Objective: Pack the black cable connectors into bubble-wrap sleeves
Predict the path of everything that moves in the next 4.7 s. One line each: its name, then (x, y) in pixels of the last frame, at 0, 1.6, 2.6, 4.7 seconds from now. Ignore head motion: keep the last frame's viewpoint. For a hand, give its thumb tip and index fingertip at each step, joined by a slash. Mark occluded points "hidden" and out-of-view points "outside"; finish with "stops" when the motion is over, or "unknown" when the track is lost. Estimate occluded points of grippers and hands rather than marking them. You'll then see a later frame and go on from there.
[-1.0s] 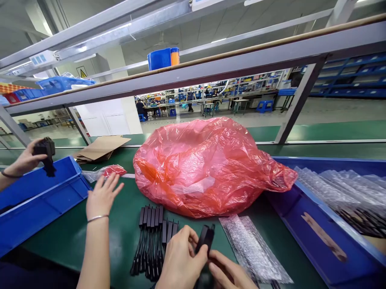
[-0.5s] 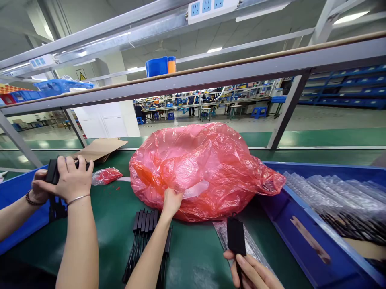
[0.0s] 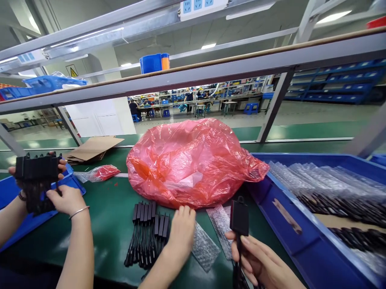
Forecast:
black cable connector: (239, 218) (221, 268) hidden hidden
bubble-wrap sleeve: (204, 247) (216, 244) hidden hidden
bunch of bubble-wrapped connectors: (224, 229) (224, 229) (232, 240) hidden
left hand: (202, 228)/(201, 223) (222, 274)/(224, 272) (199, 220)/(209, 219) unknown
right hand: (242, 234)/(227, 236) (225, 258)/(220, 257) (213, 215)/(217, 214) (184, 221)/(181, 226)

